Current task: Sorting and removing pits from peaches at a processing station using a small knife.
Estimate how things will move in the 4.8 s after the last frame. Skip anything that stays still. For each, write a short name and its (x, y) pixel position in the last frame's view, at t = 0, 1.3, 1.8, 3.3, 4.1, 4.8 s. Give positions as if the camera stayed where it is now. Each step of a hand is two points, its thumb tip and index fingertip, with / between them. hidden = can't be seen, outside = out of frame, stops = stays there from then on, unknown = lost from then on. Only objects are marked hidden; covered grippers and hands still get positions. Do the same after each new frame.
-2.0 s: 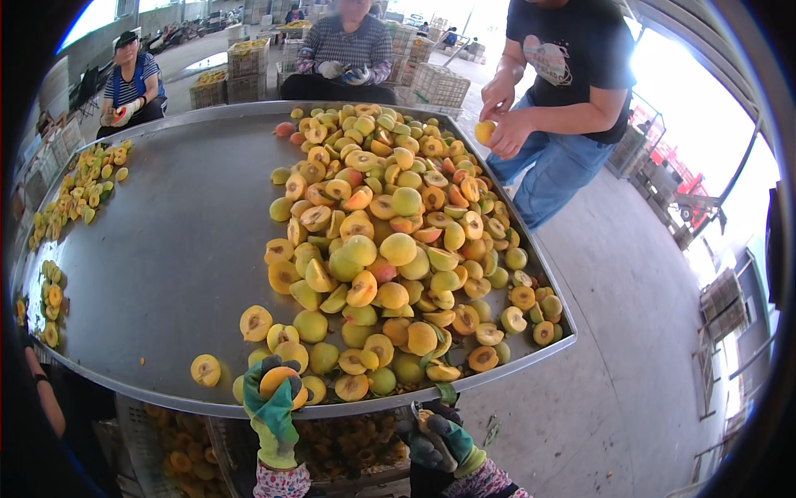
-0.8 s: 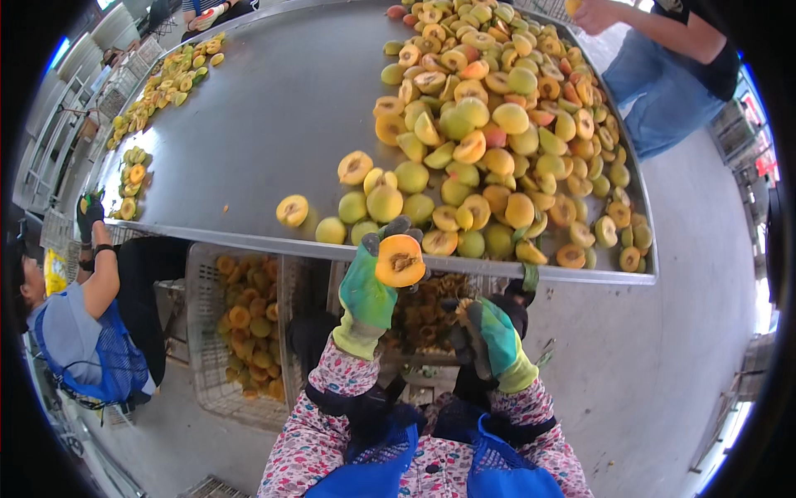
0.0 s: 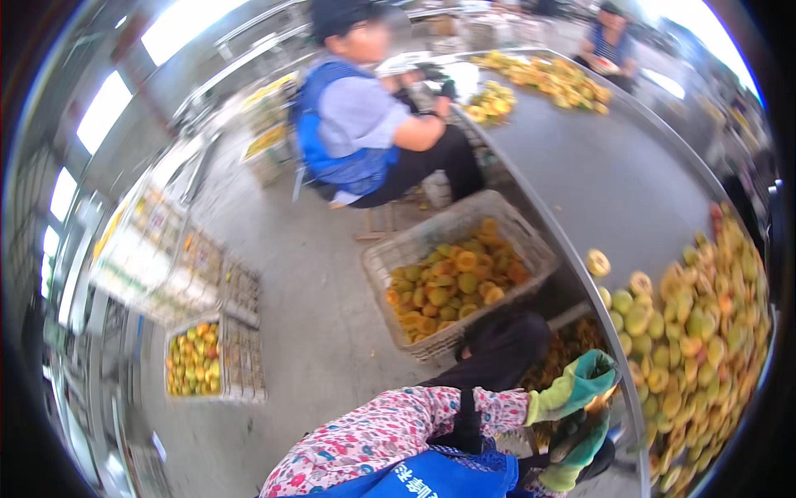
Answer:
orange peach half: (602, 397) (529, 336) (576, 380) (594, 414) (581, 348) (597, 365)
small pitting knife: hidden (571, 373) (566, 390) (575, 420) (573, 397) (584, 376)
left hand: (613, 377)/(615, 368) (523, 322)/(547, 315) (579, 357)/(593, 358) (613, 394)/(611, 404) (592, 314)/(609, 331) (593, 354)/(607, 353)
right hand: (603, 415)/(596, 397) (554, 396)/(567, 377) (548, 406)/(576, 397) (562, 430)/(560, 428) (562, 407)/(571, 407) (569, 381)/(574, 371)

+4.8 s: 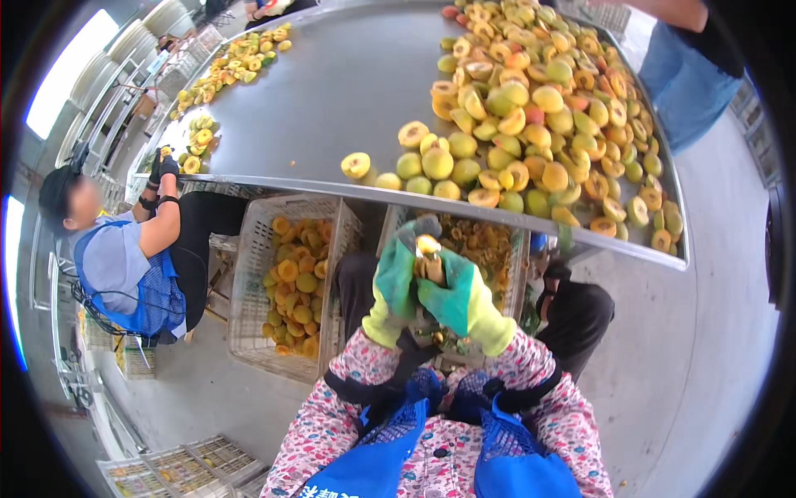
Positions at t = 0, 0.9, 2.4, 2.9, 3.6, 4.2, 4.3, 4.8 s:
small pitting knife: (430, 264) (478, 299) (492, 253) (470, 265) (463, 294) (465, 299) stops
yellow peach half: (413, 134) (413, 134) (448, 229) (455, 262) (456, 293) (466, 296) stops
left hand: (409, 246)/(427, 226) (368, 177)/(360, 157) (451, 224)/(450, 202) (433, 240)/(465, 237) (447, 277)/(463, 259) (456, 258)/(479, 261) (460, 257)/(479, 261) (471, 259)/(484, 268)
right hand: (419, 283)/(419, 269) (473, 318)/(472, 316) (486, 276)/(488, 268) (462, 285)/(479, 272) (462, 324)/(479, 301) (471, 336)/(474, 313) (466, 334)/(468, 313) (465, 337)/(474, 317)

